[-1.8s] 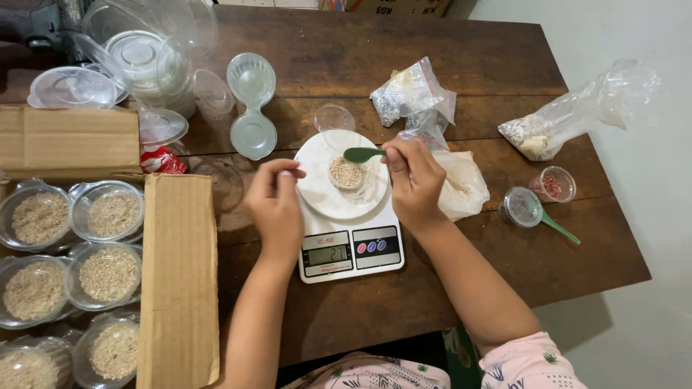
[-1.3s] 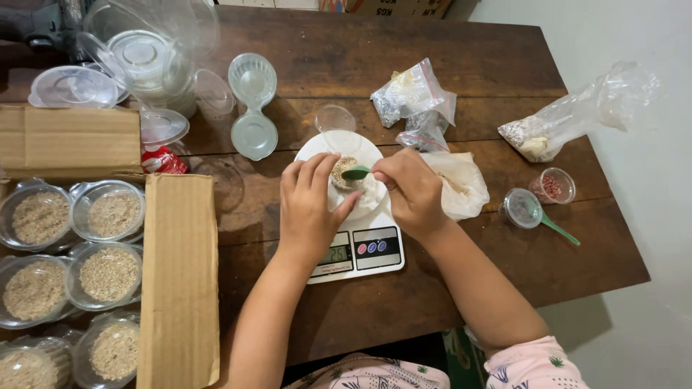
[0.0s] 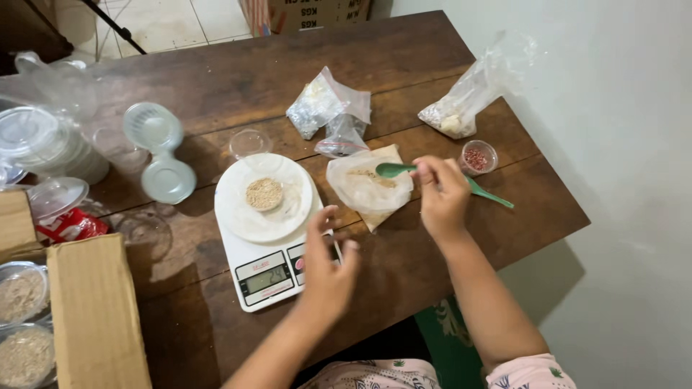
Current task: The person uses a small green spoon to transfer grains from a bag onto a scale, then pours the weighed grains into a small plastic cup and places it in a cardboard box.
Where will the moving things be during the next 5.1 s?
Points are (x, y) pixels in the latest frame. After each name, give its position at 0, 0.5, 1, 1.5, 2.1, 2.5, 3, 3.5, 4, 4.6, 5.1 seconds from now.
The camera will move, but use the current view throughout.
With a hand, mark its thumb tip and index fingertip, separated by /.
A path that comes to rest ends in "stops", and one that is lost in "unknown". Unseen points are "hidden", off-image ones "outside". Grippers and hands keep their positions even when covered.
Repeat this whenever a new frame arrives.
small green plastic spoon: (402, 169) (389, 201) (373, 169) (397, 185) (407, 181) (412, 176) (411, 172) (396, 179) (409, 169) (392, 168) (293, 166)
left hand: (348, 244)/(334, 210) (383, 238)/(350, 196) (389, 244)/(362, 199) (389, 245)/(365, 200) (392, 247)/(369, 199) (393, 250)/(371, 202) (394, 250)/(373, 203) (395, 249)/(370, 203) (388, 249)/(371, 205) (221, 226)/(237, 217) (189, 217)/(206, 209)
right hand: (423, 164)/(415, 168) (399, 211)/(394, 214) (389, 176)/(379, 177) (411, 180)/(403, 184) (419, 169)/(410, 173) (433, 164)/(425, 164) (431, 162)/(423, 162) (406, 167)/(397, 169) (433, 162)/(425, 160) (416, 156)/(408, 155) (320, 146)/(312, 151)

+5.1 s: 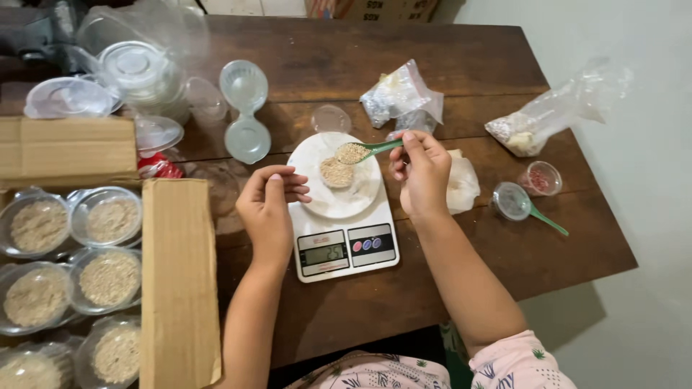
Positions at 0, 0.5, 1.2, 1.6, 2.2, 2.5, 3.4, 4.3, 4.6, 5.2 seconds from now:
small green plastic spoon: (376, 148) (372, 152) (370, 151) (369, 154) (361, 149) (359, 156) (352, 160) (489, 161) (476, 171) (468, 163)
left hand: (275, 176)/(292, 171) (267, 173)/(284, 168) (270, 175)/(285, 169) (269, 176)/(286, 169) (269, 175)/(286, 169) (269, 176)/(286, 169) (271, 176)/(288, 169) (406, 223)/(406, 209) (437, 212)/(412, 182) (440, 221)/(416, 180)
right hand: (408, 133)/(398, 136) (402, 139)/(393, 141) (399, 141)/(390, 143) (396, 144)/(385, 147) (383, 158)/(375, 157) (381, 163)/(369, 165) (376, 171)/(363, 175) (523, 160)/(508, 167) (487, 169)/(478, 170) (488, 164)/(479, 166)

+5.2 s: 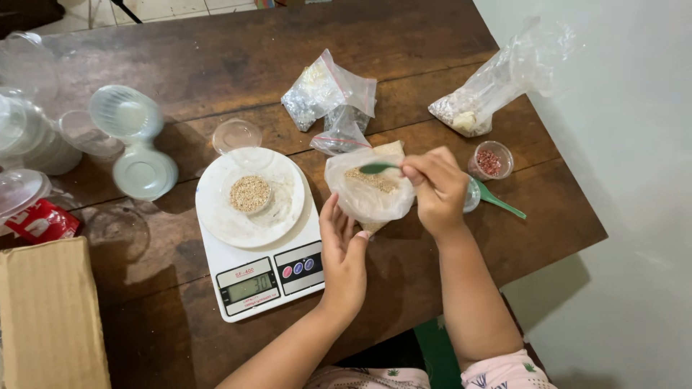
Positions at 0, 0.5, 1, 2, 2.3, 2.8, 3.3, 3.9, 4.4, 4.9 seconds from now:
small green plastic spoon: (384, 168) (369, 166) (386, 179) (406, 162) (403, 169) (339, 162) (270, 176) (266, 178) (254, 176) (244, 185)
left hand: (365, 235)/(336, 192) (372, 240)/(339, 192) (373, 240)/(340, 189) (377, 263)/(352, 212) (271, 278)/(288, 264) (180, 230)/(173, 207) stops
right hand: (404, 167)/(398, 169) (392, 160)/(380, 165) (394, 161)/(387, 169) (433, 147)/(424, 153) (428, 154)/(420, 159) (372, 139)/(362, 141) (293, 150)/(285, 154) (290, 157)/(281, 163) (283, 163)/(273, 167) (270, 185)/(262, 188)

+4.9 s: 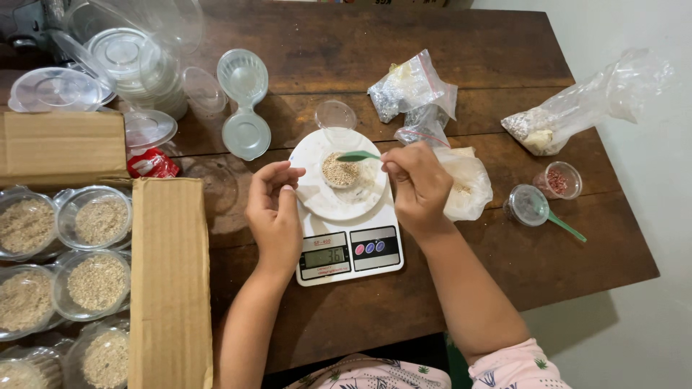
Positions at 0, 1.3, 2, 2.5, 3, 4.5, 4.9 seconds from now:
small green plastic spoon: (364, 156) (360, 159) (515, 170) (504, 170) (492, 171) (486, 182) (492, 180)
left hand: (287, 190)/(288, 167) (286, 189)/(288, 166) (425, 261)/(442, 251) (462, 267)/(473, 262) (459, 274)/(468, 265) stops
right hand: (390, 160)/(378, 162) (381, 167)/(370, 168) (553, 171)/(534, 170) (533, 189)/(508, 183) (520, 194)/(494, 185) (515, 175)/(505, 177) (524, 173)/(514, 175)

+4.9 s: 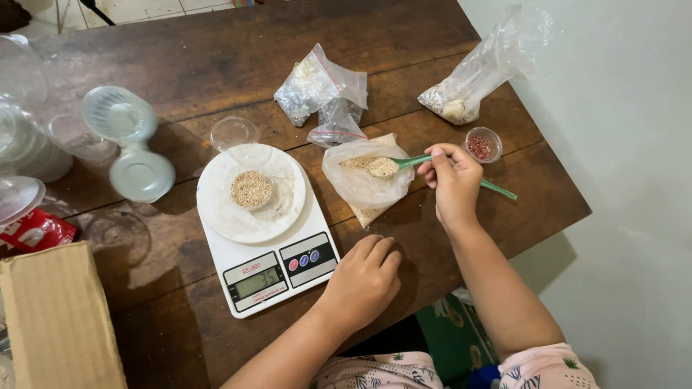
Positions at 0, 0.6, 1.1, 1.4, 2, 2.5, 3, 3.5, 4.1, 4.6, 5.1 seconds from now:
small green plastic spoon: (408, 162) (390, 174) (401, 169) (405, 160) (381, 158) (276, 160) (267, 174) (255, 169) (243, 179) (253, 183) (246, 177)
left hand: (388, 267)/(393, 258) (390, 269)/(393, 259) (389, 266)/(394, 259) (391, 266)/(394, 258) (246, 247)/(258, 234) (219, 228)/(211, 197) stops
right hand: (435, 149)/(427, 153) (403, 160)/(396, 166) (420, 158)/(412, 163) (432, 149)/(424, 152) (412, 143)/(403, 143) (305, 138)/(296, 143) (294, 157)/(285, 162) (284, 166)/(275, 167) (276, 189)/(264, 197) (279, 184)/(270, 191) (278, 182)/(265, 193)

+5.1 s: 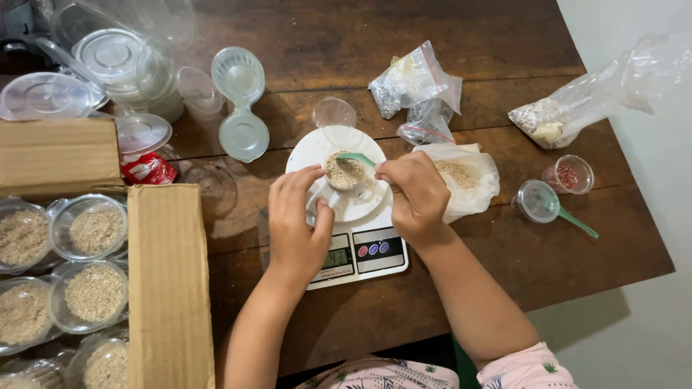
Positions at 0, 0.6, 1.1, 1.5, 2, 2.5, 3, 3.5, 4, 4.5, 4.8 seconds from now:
small green plastic spoon: (360, 158) (367, 159) (366, 154) (389, 160) (514, 175) (489, 164) (485, 187) (481, 183) (495, 177) (501, 173) (454, 157)
left hand: (318, 201)/(322, 171) (318, 200)/(324, 171) (317, 200)/(323, 171) (309, 201)/(317, 174) (446, 233)/(464, 224) (457, 248)/(470, 228) (453, 247)/(458, 232) (458, 247)/(463, 233) (458, 248)/(464, 235) (390, 220)/(407, 208) (298, 187)/(314, 173)
right hand: (390, 169)/(374, 176) (398, 166)/(384, 167) (392, 165)/(379, 166) (422, 163)/(408, 170) (543, 167)/(531, 167) (512, 177)/(493, 176) (505, 178)/(495, 181) (503, 173)/(492, 172) (529, 172)/(520, 169) (539, 168)/(528, 164) (496, 147)/(483, 146)

